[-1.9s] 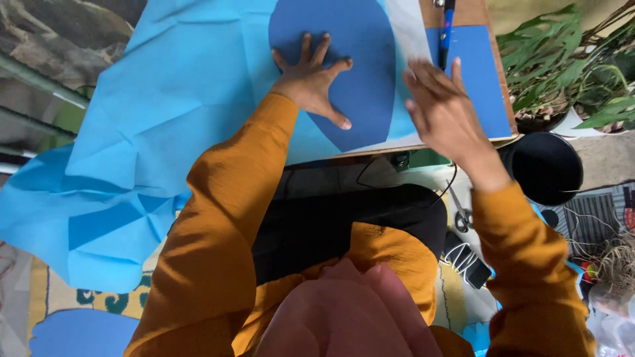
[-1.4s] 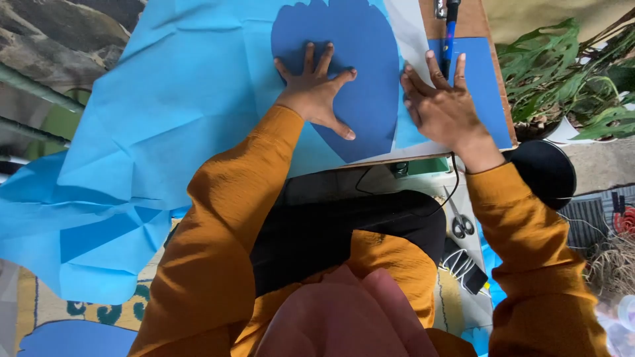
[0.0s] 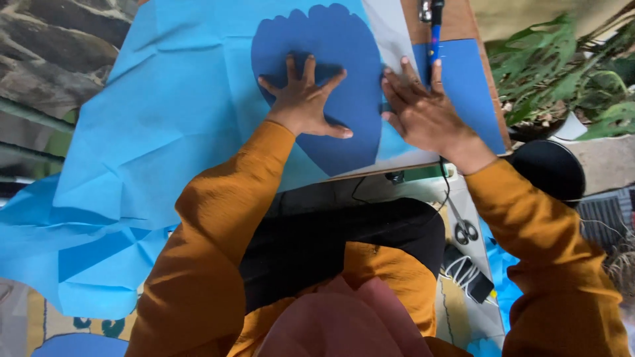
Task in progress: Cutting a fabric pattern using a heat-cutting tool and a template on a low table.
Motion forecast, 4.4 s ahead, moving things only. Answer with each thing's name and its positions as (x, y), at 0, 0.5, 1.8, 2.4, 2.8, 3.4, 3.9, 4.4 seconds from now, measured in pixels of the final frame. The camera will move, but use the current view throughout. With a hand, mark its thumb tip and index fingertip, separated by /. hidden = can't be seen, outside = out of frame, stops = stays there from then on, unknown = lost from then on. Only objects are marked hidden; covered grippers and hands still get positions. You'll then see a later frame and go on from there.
left hand: (349, 137)/(342, 70) (349, 138)/(343, 73) (349, 140)/(343, 73) (348, 140)/(342, 74) (349, 140)/(343, 74) (346, 141)/(359, 66) (345, 143)/(363, 70) (346, 141)/(363, 71)
right hand: (382, 117)/(383, 80) (391, 116)/(384, 80) (384, 79)/(384, 59) (380, 73)/(384, 60) (390, 59)/(383, 57) (381, 61)/(382, 55) (382, 64)/(385, 63) (403, 30)/(400, 29)

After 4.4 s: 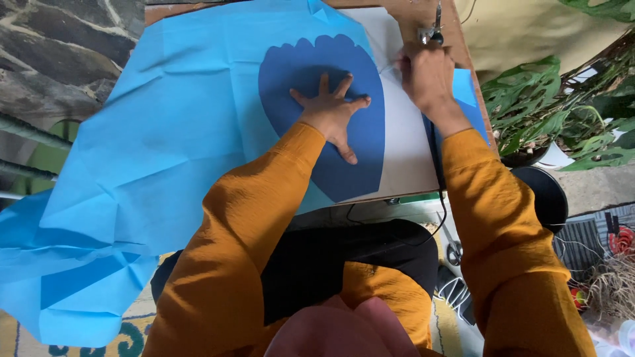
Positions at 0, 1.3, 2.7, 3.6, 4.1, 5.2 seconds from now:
light blue fabric sheet: (164, 155) (167, 167) (164, 156) (164, 153) (168, 157) (158, 163)
left hand: (353, 167)/(369, 99) (361, 143)/(360, 90) (361, 143)/(360, 89) (360, 144)/(360, 93) (361, 145)/(352, 79) (363, 141)/(345, 70)
right hand: (406, 62)/(403, 61) (357, 41)/(368, 40) (377, 55)/(384, 52) (351, 41)/(377, 42) (332, 33)/(350, 9) (260, 60)/(264, 25)

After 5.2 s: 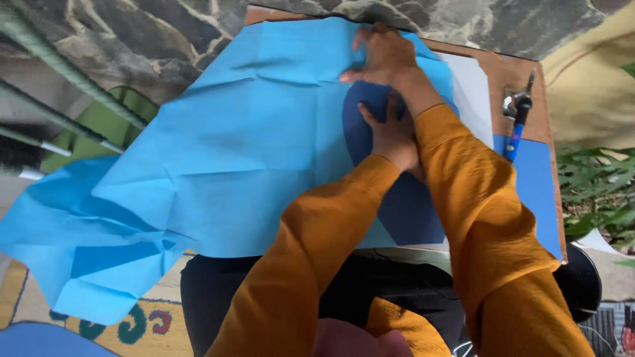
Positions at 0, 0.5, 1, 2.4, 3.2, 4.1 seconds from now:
blue soldering iron: (517, 131) (517, 131) (517, 131) (517, 131) (517, 131) (457, 97)
left hand: (428, 183)/(426, 110) (429, 159)/(427, 108) (424, 155)/(421, 106) (422, 139)/(418, 99) (435, 179)/(423, 112) (417, 174)/(408, 134)
right hand: (343, 80)/(356, 48) (340, 91)/(334, 56) (332, 90)/(329, 57) (330, 93)/(326, 57) (561, 160)/(560, 117) (437, 99)/(444, 90)

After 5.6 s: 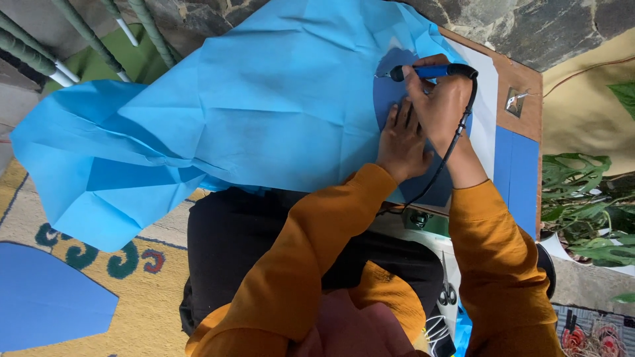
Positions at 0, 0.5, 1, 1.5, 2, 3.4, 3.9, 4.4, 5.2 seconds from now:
light blue fabric sheet: (243, 114) (243, 114) (243, 114) (243, 114) (243, 114) (237, 123) (252, 134) (255, 138) (254, 115)
blue soldering iron: (425, 72) (423, 82) (441, 92) (535, 121) (512, 125) (509, 131) stops
left hand: (431, 150)/(431, 105) (434, 146)/(433, 106) (434, 149)/(429, 116) (426, 150)/(421, 113) (432, 150)/(427, 112) (407, 182)/(392, 145) (414, 211)/(412, 202) (406, 203)/(407, 214) (383, 189)/(384, 177)
right hand: (405, 68)/(415, 73) (405, 79)/(417, 83) (421, 91)/(436, 96) (561, 124)/(547, 117) (537, 133)/(525, 110) (399, 122)/(404, 95) stops

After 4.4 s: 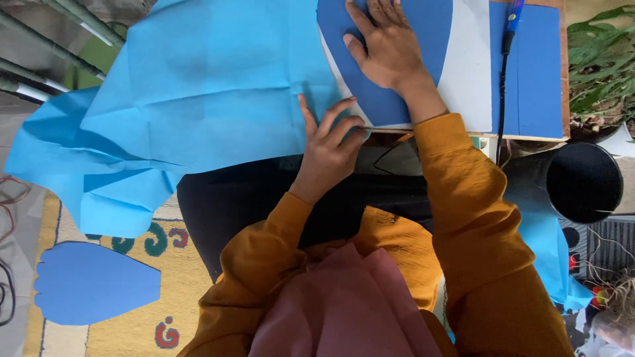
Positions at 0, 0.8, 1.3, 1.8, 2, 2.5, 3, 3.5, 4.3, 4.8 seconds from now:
light blue fabric sheet: (198, 99) (185, 74) (150, 71) (191, 40) (201, 32) (206, 39) (203, 48) stops
blue soldering iron: (514, 15) (514, 15) (514, 15) (514, 15) (514, 15) (514, 15) (514, 15) (524, 3) outside outside
left hand: (360, 127)/(364, 139) (326, 117)/(325, 103) (308, 1)/outside outside outside outside (411, 33)/outside (410, 35)/outside stops
right hand: (348, 36)/(349, 0) (349, 38)/(349, 1) (349, 37)/outside (350, 41)/(356, 2) (356, 39)/outside outside outside outside outside outside

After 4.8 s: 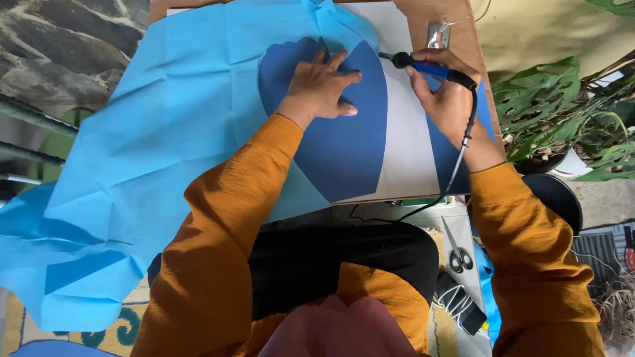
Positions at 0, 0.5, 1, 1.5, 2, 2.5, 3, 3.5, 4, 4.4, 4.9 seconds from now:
light blue fabric sheet: (159, 149) (159, 149) (159, 149) (159, 149) (159, 149) (159, 149) (159, 149) (158, 156) (159, 156) (155, 150) (115, 159)
blue soldering iron: (429, 68) (430, 73) (468, 73) (460, 61) (459, 59) (432, 55) stops
left hand: (356, 111)/(361, 76) (356, 111)/(360, 77) (356, 110)/(360, 77) (356, 109)/(360, 76) (358, 108)/(359, 78) (357, 108)/(361, 75) (356, 108)/(360, 75) (358, 109)/(361, 76) (358, 108)/(361, 75) (357, 112)/(341, 51) (262, 17)/outside
right hand: (409, 67)/(416, 56) (414, 71)/(420, 65) (447, 65)/(447, 54) (469, 67)/(452, 58) (460, 60)/(453, 65) (436, 81)/(424, 71) (398, 50)/(381, 29) (376, 41)/(385, 43) (379, 30)/(386, 36) (385, 37)/(385, 19) (345, 118)/(392, 74)

